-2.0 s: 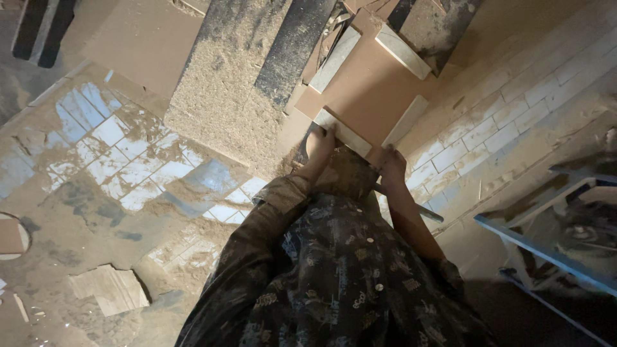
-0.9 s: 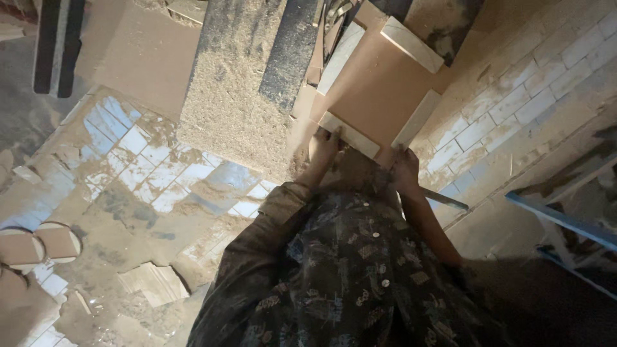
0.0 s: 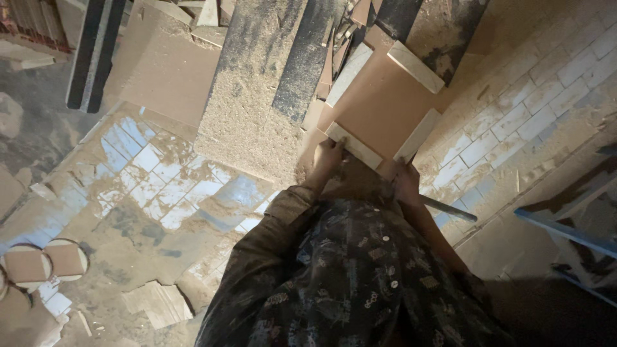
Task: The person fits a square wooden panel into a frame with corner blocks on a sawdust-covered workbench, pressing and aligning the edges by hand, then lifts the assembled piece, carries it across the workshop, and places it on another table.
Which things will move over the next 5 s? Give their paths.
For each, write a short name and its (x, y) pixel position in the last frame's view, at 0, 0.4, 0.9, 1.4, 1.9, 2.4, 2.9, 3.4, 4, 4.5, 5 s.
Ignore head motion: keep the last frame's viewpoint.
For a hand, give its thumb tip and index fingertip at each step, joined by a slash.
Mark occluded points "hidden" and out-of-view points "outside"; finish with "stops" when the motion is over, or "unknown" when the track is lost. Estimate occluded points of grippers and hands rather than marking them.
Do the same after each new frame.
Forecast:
brown wooden panel with pale edge blocks: (383, 104) (384, 101) (385, 95) (383, 102) (383, 99) (381, 107) (385, 105) (386, 96) (398, 73) (383, 100) (383, 102)
left hand: (348, 134)/(349, 139) (347, 139)/(344, 147) (347, 129)/(350, 138) (342, 132)/(342, 140) (353, 138)/(349, 140) (351, 145)/(347, 153) (350, 137)/(347, 139) (347, 121)/(341, 134) (356, 95)/(350, 106) (343, 123)/(338, 134) (341, 125)/(337, 136)
right hand: (401, 157)/(394, 159) (409, 154)/(405, 159) (408, 146)/(402, 147) (402, 155)/(392, 157) (396, 157)/(387, 160) (392, 165)/(384, 167) (393, 161)/(387, 159) (385, 154)/(375, 154) (394, 134)/(384, 136) (384, 154)/(374, 159) (392, 154)/(382, 158)

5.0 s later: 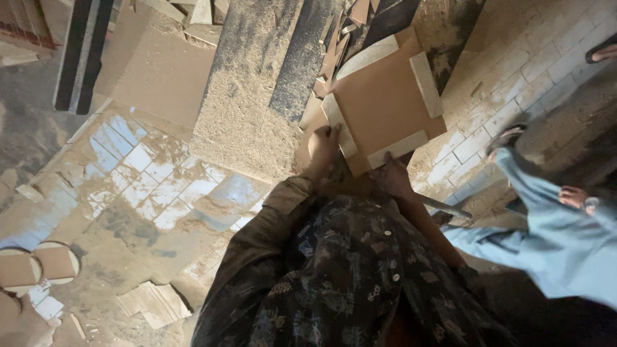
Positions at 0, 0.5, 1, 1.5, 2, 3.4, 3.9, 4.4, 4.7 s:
left hand: (339, 124)/(335, 136) (346, 137)/(339, 145) (349, 120)/(344, 126) (343, 127)/(336, 137) (339, 131)/(334, 139) (329, 108)/(323, 121) (328, 105)/(318, 116) (310, 146)/(312, 136) (353, 132)/(352, 141)
right hand: (389, 153)/(379, 157) (383, 152)/(372, 156) (386, 140)/(373, 144) (388, 146)/(372, 151) (387, 145)/(373, 148) (378, 146)/(360, 150) (380, 154)/(359, 159) (381, 149)/(368, 151) (366, 155)/(358, 156)

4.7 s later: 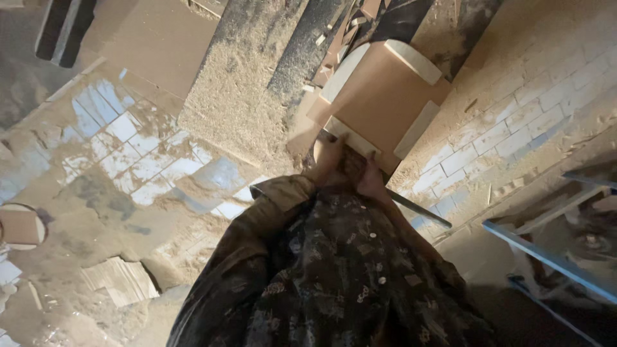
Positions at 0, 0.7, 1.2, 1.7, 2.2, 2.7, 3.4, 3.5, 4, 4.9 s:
brown wooden panel with pale edge blocks: (380, 101) (377, 103) (392, 77) (378, 105) (376, 108) (374, 112) (377, 106) (374, 107) stops
left hand: (350, 130)/(347, 138) (337, 129)/(335, 140) (348, 100)/(346, 114) (341, 135)/(339, 130) (337, 133)/(332, 139) (335, 135)/(327, 143) (332, 121)/(330, 134) (330, 122)/(327, 134) (339, 133)/(332, 143) (337, 127)/(330, 129)
right hand: (359, 154)/(351, 155) (395, 146)/(391, 150) (411, 118)/(408, 120) (393, 148)/(392, 150) (395, 152)/(391, 152) (392, 156)/(388, 156) (387, 151)/(382, 151) (384, 153)/(379, 153) (379, 153)/(372, 154) (376, 145)/(366, 147)

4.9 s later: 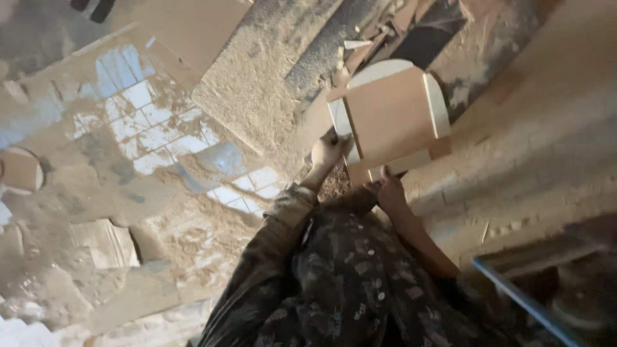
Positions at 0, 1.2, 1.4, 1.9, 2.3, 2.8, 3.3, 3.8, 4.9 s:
brown wooden panel with pale edge blocks: (389, 119) (409, 99) (413, 95) (398, 113) (401, 115) (402, 114) (407, 109) (397, 117) (401, 110)
left hand: (350, 134)/(342, 135) (369, 105)/(361, 110) (371, 102)/(364, 105) (355, 116)/(346, 125) (358, 148)/(347, 152) (352, 146)/(347, 149) (360, 140)/(350, 148) (349, 150)/(344, 152) (353, 132)/(342, 134)
right hand: (386, 160)/(376, 161) (401, 143)/(393, 141) (402, 138)/(397, 137) (408, 154)/(394, 153) (418, 158)/(407, 159) (415, 161)/(404, 161) (419, 155)/(407, 156) (413, 161)/(399, 162) (405, 159)/(390, 158)

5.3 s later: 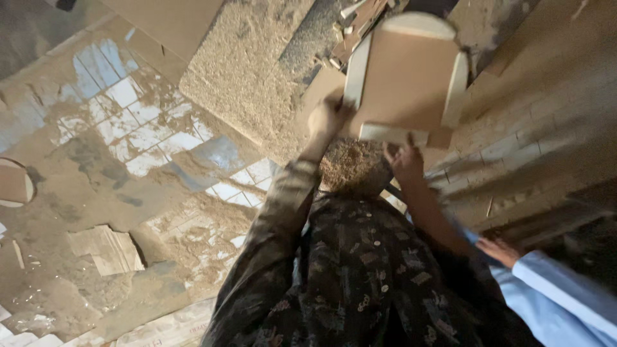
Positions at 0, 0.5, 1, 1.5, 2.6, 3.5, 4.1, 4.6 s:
brown wooden panel with pale edge blocks: (405, 80) (396, 91) (391, 96) (393, 94) (396, 95) (390, 97) (394, 95) (395, 96)
left hand: (354, 103)/(343, 116) (344, 101)/(333, 106) (338, 108)/(327, 114) (339, 96)/(328, 101) (337, 74)/(320, 76) (349, 124)/(344, 133) (355, 126)/(351, 132) (354, 123)/(350, 130)
right hand: (412, 132)/(397, 133) (395, 143)/(379, 143) (407, 154)/(394, 153) (401, 154)/(381, 159) (384, 152)/(365, 155) (402, 169)/(392, 178) (417, 150)/(409, 150) (413, 152)/(405, 153)

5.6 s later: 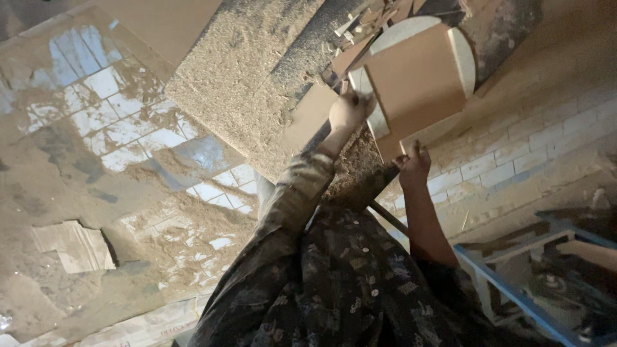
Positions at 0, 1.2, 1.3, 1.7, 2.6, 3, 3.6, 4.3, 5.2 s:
brown wooden panel with pale edge blocks: (414, 85) (379, 113) (378, 116) (377, 116) (379, 113) (388, 104) (385, 110) (382, 112) (399, 92)
left hand: (371, 94)/(362, 98) (333, 127)/(328, 133) (331, 129)/(328, 135) (331, 128)/(328, 136) (339, 131)/(333, 141) (341, 120)/(338, 129) (341, 120)/(335, 127) (329, 134)/(324, 142) (347, 102)/(338, 112)
right hand: (416, 141)/(411, 142) (379, 170)/(375, 167) (378, 171)/(375, 169) (380, 169)/(374, 170) (371, 165)/(363, 162) (373, 159)/(367, 152) (386, 155)/(374, 153) (383, 157)/(371, 157) (390, 143)/(376, 140)

